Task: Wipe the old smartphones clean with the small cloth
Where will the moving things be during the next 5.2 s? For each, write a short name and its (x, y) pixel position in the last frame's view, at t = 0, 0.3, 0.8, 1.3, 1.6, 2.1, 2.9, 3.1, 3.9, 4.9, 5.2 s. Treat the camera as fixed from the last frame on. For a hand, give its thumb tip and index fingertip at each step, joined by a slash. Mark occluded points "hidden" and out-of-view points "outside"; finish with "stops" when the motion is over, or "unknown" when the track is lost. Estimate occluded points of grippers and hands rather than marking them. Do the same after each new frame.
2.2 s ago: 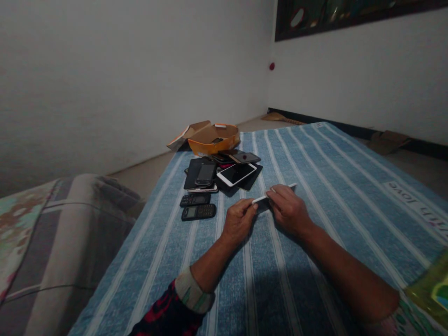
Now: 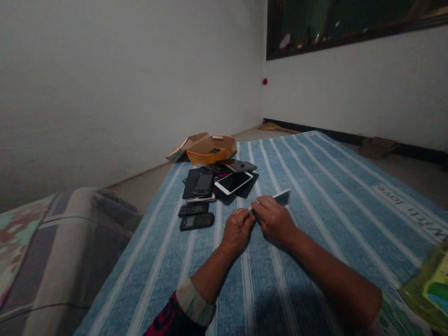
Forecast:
white smartphone: (271, 203) (270, 204) (268, 204) (269, 204) (267, 203) (264, 203) (261, 202) (260, 203) (262, 204) stops
small whitish cloth: (271, 204) (267, 207) (259, 209) (255, 212) (261, 208) (262, 206) (280, 195) (280, 196) (281, 194) (282, 193) (274, 198)
left hand: (255, 216)/(253, 225) (252, 215)/(253, 224) (254, 212)/(257, 211) (252, 215)/(256, 218) (253, 214)/(257, 211) (251, 214)/(254, 210) (246, 212)/(246, 216) (248, 213)/(247, 216) (245, 208)/(247, 215) (248, 212)/(251, 219) (249, 212)/(252, 218)
right hand: (257, 212)/(250, 211) (270, 203)/(261, 202) (267, 206)/(252, 198) (261, 211)/(247, 203) (267, 204)/(254, 199) (266, 204)/(254, 199) (282, 190)/(274, 185) (282, 190)/(275, 186) (281, 189)/(275, 186) (285, 189)/(278, 186) (278, 193)/(270, 192)

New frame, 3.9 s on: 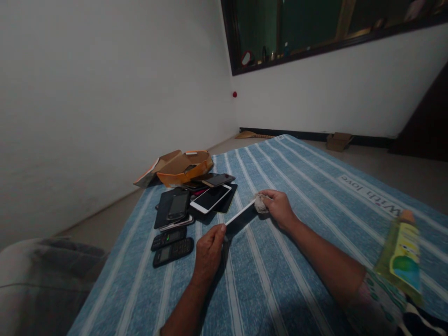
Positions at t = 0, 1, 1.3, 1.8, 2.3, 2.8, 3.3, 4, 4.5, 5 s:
small whitish cloth: (260, 203) (261, 202) (254, 210) (256, 211) (259, 209) (255, 213) (252, 218) (261, 212) (260, 211) (250, 213)
left hand: (225, 227)/(229, 234) (228, 231)/(234, 237) (229, 231)/(234, 236) (230, 232)/(236, 236) (231, 233)/(237, 236) (231, 234)/(237, 238) (231, 235)/(238, 240) (233, 237)/(239, 242) (232, 236)/(239, 243) (230, 233)/(237, 243)
right hand: (259, 198)/(254, 197) (263, 198)/(257, 196) (256, 204)/(249, 204) (259, 205)/(250, 206) (261, 204)/(252, 204) (259, 207)/(248, 209) (257, 213)/(247, 216) (262, 207)/(253, 207) (261, 206)/(253, 206) (256, 206)/(245, 208)

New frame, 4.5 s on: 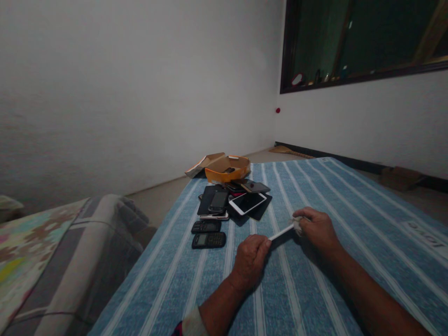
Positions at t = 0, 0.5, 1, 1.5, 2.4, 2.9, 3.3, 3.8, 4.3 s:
white smartphone: (282, 233) (278, 232) (277, 232) (280, 228) (278, 230) (276, 231) (280, 229) (276, 234) (264, 241)
small whitish cloth: (298, 226) (288, 224) (286, 226) (296, 216) (295, 223) (295, 224) (299, 216) (286, 224) (265, 237)
left hand: (268, 240)/(271, 250) (266, 237)/(269, 249) (266, 236)/(270, 245) (265, 234)/(268, 246) (264, 232)/(264, 247) (261, 232)/(262, 246) (264, 235)/(267, 249) (264, 238)/(269, 249) (263, 227)/(273, 225)
right hand: (300, 221)/(291, 218) (295, 219)/(284, 217) (291, 222)/(280, 223) (304, 214)/(293, 209) (296, 217)/(288, 211) (293, 220)/(287, 213) (299, 212)/(291, 209) (289, 219)/(280, 216) (270, 232)/(254, 224)

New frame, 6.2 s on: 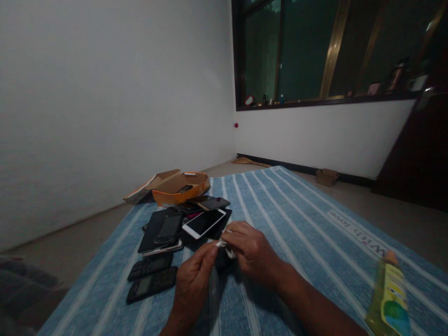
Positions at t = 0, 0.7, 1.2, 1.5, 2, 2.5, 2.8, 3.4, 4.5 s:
small whitish cloth: (227, 248) (225, 256) (224, 259) (232, 246) (237, 241) (238, 240) (243, 235) hidden hidden
left hand: (219, 248)/(225, 245) (219, 247)/(223, 245) (218, 248)/(222, 245) (216, 245)/(220, 242) (214, 244)/(217, 241) (214, 242)/(216, 241) (214, 243)/(216, 241) (221, 250)/(225, 248) (220, 248)/(222, 247)
right hand: (229, 243)/(220, 254) (226, 249)/(215, 258) (225, 249)/(214, 255) (233, 237)/(220, 241) (232, 234)/(227, 228) (235, 231)/(231, 227) (245, 225)/(235, 226) (223, 251)/(216, 260) (228, 243)/(224, 252)

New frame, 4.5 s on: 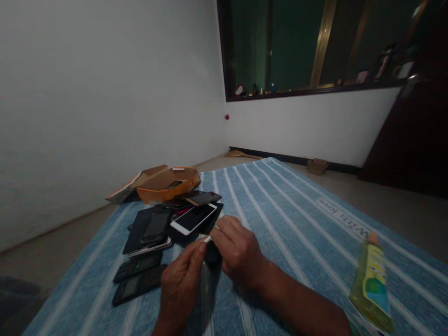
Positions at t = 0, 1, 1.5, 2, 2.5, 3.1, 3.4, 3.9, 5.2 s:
white smartphone: (213, 251) (214, 251) (213, 251) (221, 247) (238, 241) stops
small whitish cloth: hidden (224, 239) (227, 240) (230, 244) (229, 248) (228, 251) (238, 239) hidden hidden
left hand: (206, 246)/(210, 243) (204, 246)/(212, 240) (201, 245)/(209, 237) (213, 249)/(221, 244) (218, 256)/(222, 243) (219, 251)/(222, 248) (217, 250)/(221, 249) (219, 250)/(223, 245) (219, 250)/(225, 245)
right hand: (214, 240)/(211, 249) (228, 231)/(212, 235) (224, 234)/(215, 229) (231, 235)/(225, 244) (220, 251)/(218, 257) (228, 244)/(222, 249) (240, 232)/(234, 237) (227, 247)/(222, 253) (229, 252)/(219, 257)

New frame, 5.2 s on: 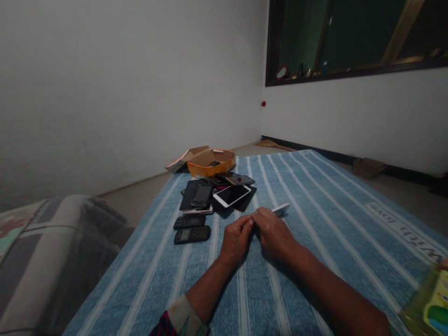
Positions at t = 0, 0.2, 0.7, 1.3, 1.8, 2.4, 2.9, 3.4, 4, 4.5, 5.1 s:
right hand: (260, 226)/(251, 227) (261, 222)/(254, 226) (256, 222)/(253, 227) (278, 211)/(271, 216) (262, 219)/(256, 225) (264, 220)/(252, 215) (262, 221)/(256, 225) (262, 220)/(256, 225) (266, 218)/(259, 220) stops

